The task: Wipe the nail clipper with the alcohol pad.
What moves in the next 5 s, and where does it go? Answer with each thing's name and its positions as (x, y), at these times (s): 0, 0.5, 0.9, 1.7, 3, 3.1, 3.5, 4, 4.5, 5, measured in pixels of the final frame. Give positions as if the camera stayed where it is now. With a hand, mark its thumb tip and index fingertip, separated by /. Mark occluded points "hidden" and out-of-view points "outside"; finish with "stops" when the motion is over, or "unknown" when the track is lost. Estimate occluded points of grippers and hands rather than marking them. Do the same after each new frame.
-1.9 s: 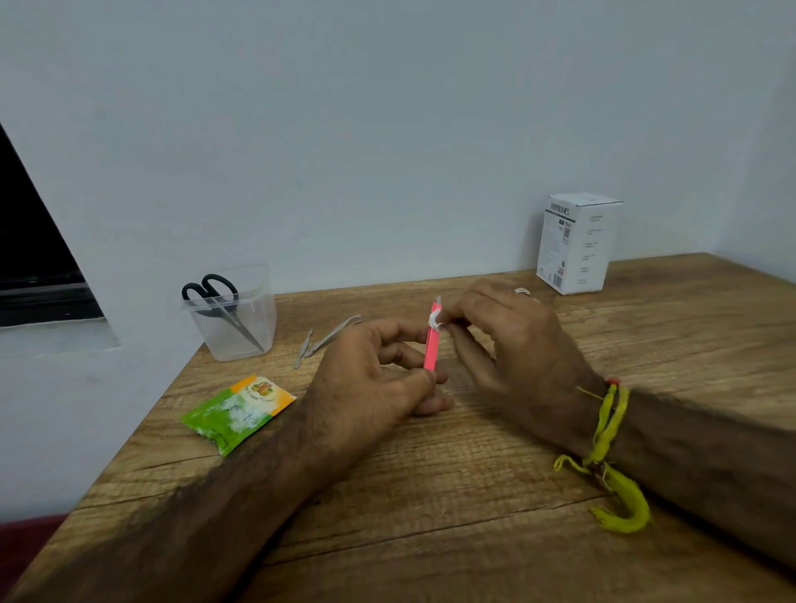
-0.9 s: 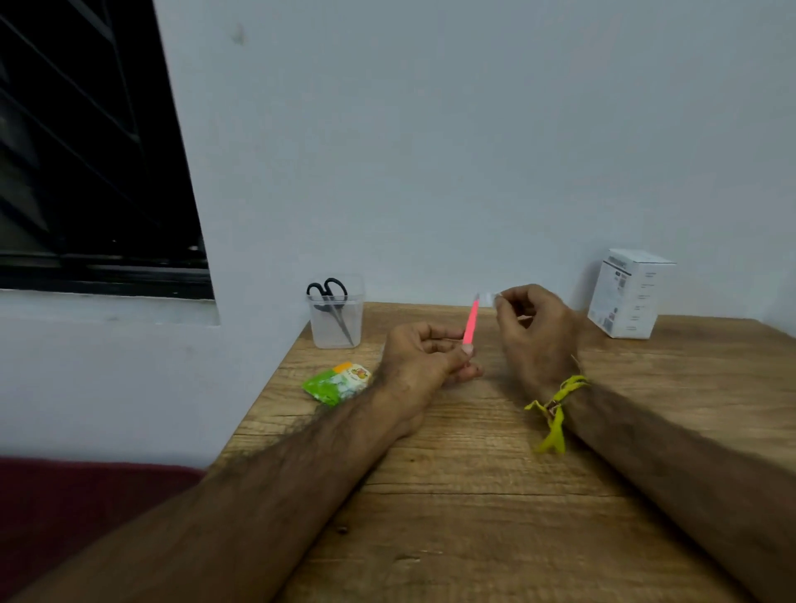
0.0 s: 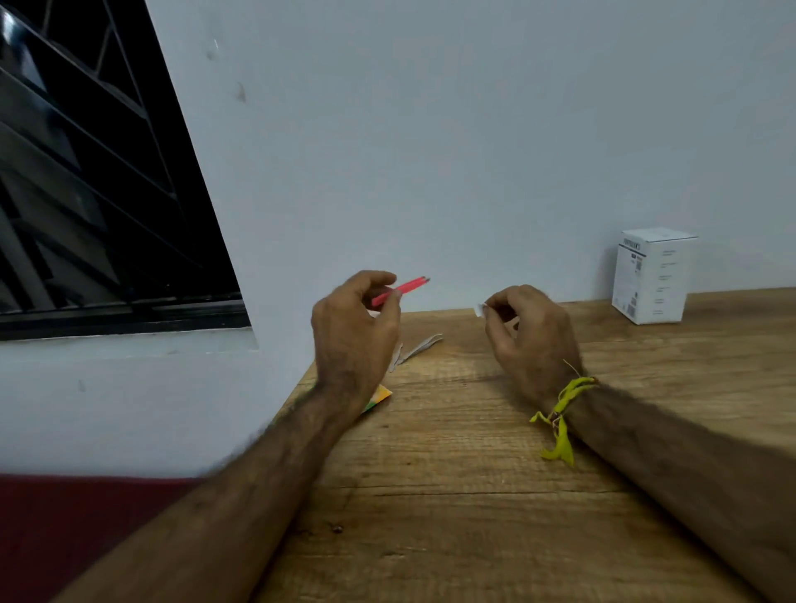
pink tweezers: (398, 291) (352, 298) (352, 314) (351, 347) stops
curved steel tweezers: (419, 348) (419, 348) (419, 348) (449, 342) (463, 345) (464, 345) (463, 347) (465, 349) stops
white alcohol pad: (480, 310) (472, 313) (478, 306) (498, 297) (467, 322) (467, 319) (462, 331) (463, 330) (472, 318) (467, 322)
left hand: (388, 286)/(388, 268) (341, 291)/(336, 283) (370, 259)/(358, 259) (443, 342)/(434, 343) (474, 354)/(464, 336) (474, 354)/(461, 335) (474, 355)/(460, 340) (477, 360)/(463, 346) (482, 363)/(468, 349) (480, 359)/(472, 339)
right hand: (487, 311)/(488, 314) (478, 314)/(482, 318) (485, 305)/(487, 310) (503, 296)/(509, 302) (474, 319)/(476, 320) (476, 316)/(478, 317) (470, 333)/(467, 333) (473, 341)/(470, 334) (481, 323)/(475, 322) (475, 330)/(469, 331)

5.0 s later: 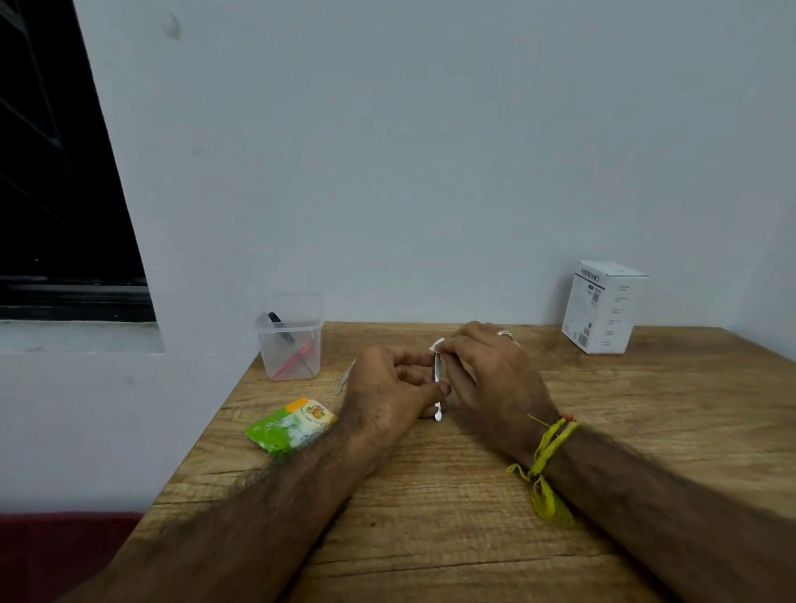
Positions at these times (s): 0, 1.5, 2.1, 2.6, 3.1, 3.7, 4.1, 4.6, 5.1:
curved steel tweezers: (438, 377) (434, 373) (426, 384) (426, 386) (422, 378) (423, 381) (422, 383) (431, 376) (449, 388)
white alcohol pad: (437, 344) (432, 356) (420, 373) (422, 377) (424, 391) (433, 407) (429, 409) (451, 353) (445, 354)
left hand: (449, 387)/(439, 363) (426, 363)/(431, 354) (420, 356)/(417, 360) (420, 357)/(420, 361) (417, 356)/(415, 358) (416, 357)/(415, 360) (421, 366)/(416, 361) (433, 358)/(435, 349) (446, 369)/(457, 365)
right hand: (446, 354)/(436, 354) (442, 370)/(429, 367) (433, 382)/(421, 376) (435, 392)/(424, 390) (438, 401)/(429, 405) (446, 421)/(435, 423) (446, 427)/(435, 427) (466, 360)/(455, 352) (456, 362)/(448, 358)

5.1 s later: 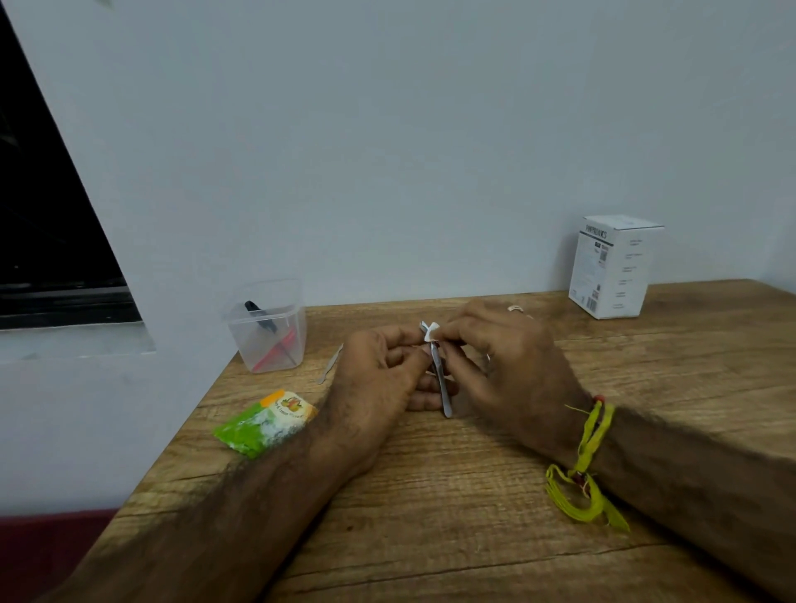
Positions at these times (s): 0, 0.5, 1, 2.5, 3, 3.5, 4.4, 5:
white alcohol pad: (432, 332) (426, 330) (427, 324) (431, 359) (436, 370) (441, 385) (441, 415) (440, 405)
left hand: (435, 348)/(446, 343) (435, 353)/(443, 352) (436, 356)/(446, 352) (431, 354)/(433, 359) (427, 359)/(429, 361) (425, 361)/(427, 364) (424, 360)/(428, 362) (423, 359)/(424, 354)
right hand: (443, 340)/(435, 336) (441, 336)/(434, 336) (441, 326)/(431, 323) (444, 365)/(434, 361) (449, 376)/(438, 373) (451, 395)/(443, 393) (463, 424)/(447, 429) (457, 412)/(441, 409)

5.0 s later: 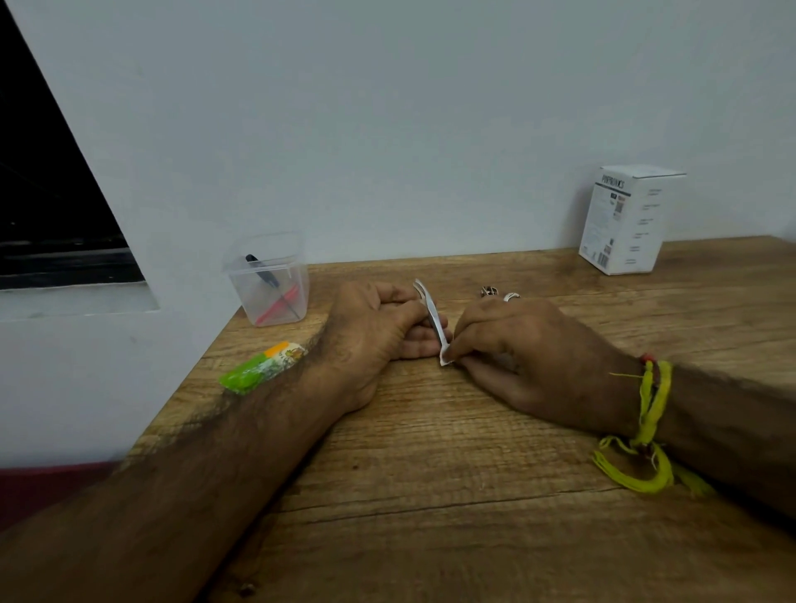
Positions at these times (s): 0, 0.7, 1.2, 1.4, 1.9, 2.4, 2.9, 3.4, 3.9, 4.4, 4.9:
curved steel tweezers: (437, 322) (439, 319) (458, 309) (463, 306) (457, 310) (453, 312) (456, 313) (450, 311) (469, 305) stops
white alcohol pad: (445, 356) (449, 340) (473, 279) (473, 273) (467, 278) (462, 286) (467, 278) (455, 296) (475, 278) (472, 281) (467, 286)
left hand: (428, 310)/(430, 307) (433, 315)/(439, 314) (458, 299)/(466, 272) (455, 305)/(459, 290) (452, 310)/(457, 302) (447, 311)/(452, 303) (452, 307)/(435, 283) (460, 301)/(434, 278) (458, 302)/(466, 296) (462, 323)/(473, 322) (460, 324)/(469, 322)
right hand: (462, 362)/(446, 359) (463, 345)/(450, 349) (477, 281)/(472, 278) (479, 278)/(472, 276) (474, 285)/(461, 283) (469, 291)/(453, 294) (471, 285)/(459, 290) (462, 294)/(450, 306) (474, 279)/(465, 291) (474, 283)/(463, 288) (470, 290)/(457, 294)

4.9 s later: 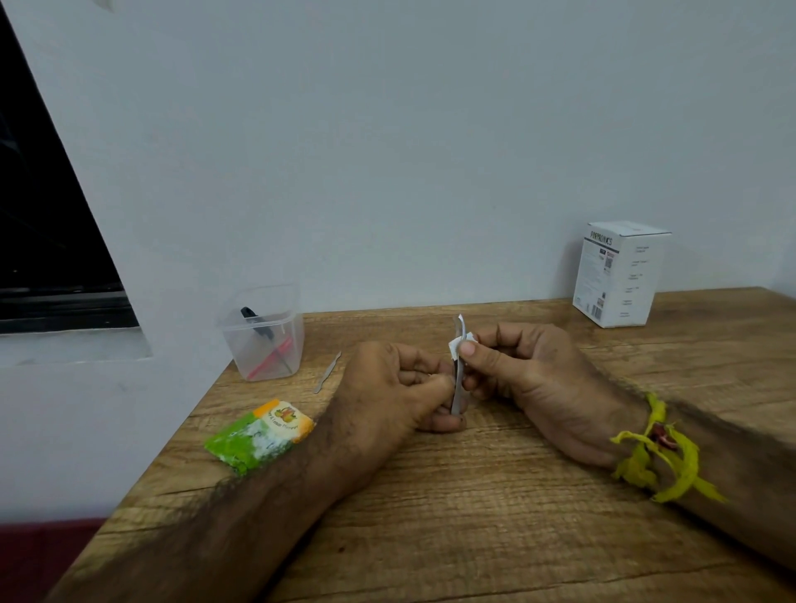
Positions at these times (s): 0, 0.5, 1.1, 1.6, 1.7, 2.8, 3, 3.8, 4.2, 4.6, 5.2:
curved steel tweezers: (459, 368) (458, 369) (455, 367) (455, 359) (456, 358) (456, 356) (457, 355) (466, 358) (453, 358) stops
white alcohol pad: (460, 346) (458, 350) (454, 352) (453, 350) (455, 349) (483, 320) stops
left hand: (453, 385)/(463, 383) (453, 388)/(463, 383) (454, 379)/(458, 378) (470, 382)/(450, 366) (469, 387)/(450, 366) (454, 379)/(462, 339) (454, 379)/(462, 335) (469, 379)/(486, 326) (464, 373)/(465, 336) (457, 374)/(459, 346) (448, 373)/(459, 348)
right hand: (463, 351)/(450, 353) (459, 354)/(453, 360) (458, 355)/(449, 362) (461, 352)/(449, 358) (463, 348)/(450, 355) (486, 325)/(476, 325) (485, 326)/(478, 328) (480, 325)/(468, 330) (475, 326)/(466, 332) (481, 322)/(471, 328) (481, 321)/(472, 324)

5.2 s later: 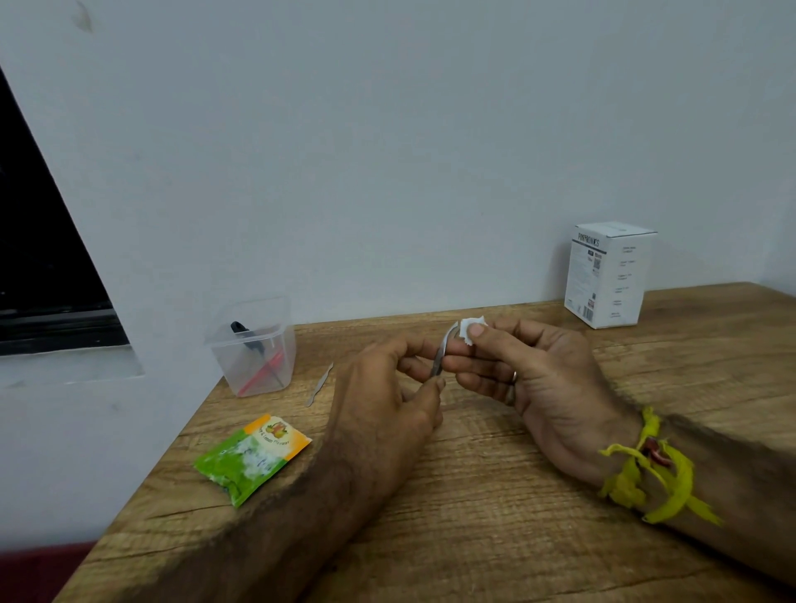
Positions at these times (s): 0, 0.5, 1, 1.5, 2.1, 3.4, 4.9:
curved steel tweezers: (438, 366) (434, 372) (433, 375) (431, 373) (433, 378) (418, 360) (414, 361)
white alcohol pad: (470, 328) (469, 334) (464, 340) (452, 342) (449, 349) (445, 358) (439, 368)
left hand: (439, 382)/(448, 356) (439, 390)/(442, 363) (437, 395)/(439, 365) (441, 389)/(439, 360) (446, 392)/(445, 365) (425, 376)/(415, 353) (440, 377)/(412, 355)
right hand: (469, 328)/(461, 332) (469, 334)/(462, 340) (462, 342)/(455, 345) (454, 351)/(442, 363) (454, 338)/(443, 365) (448, 361)/(437, 383) (438, 375)/(437, 375)

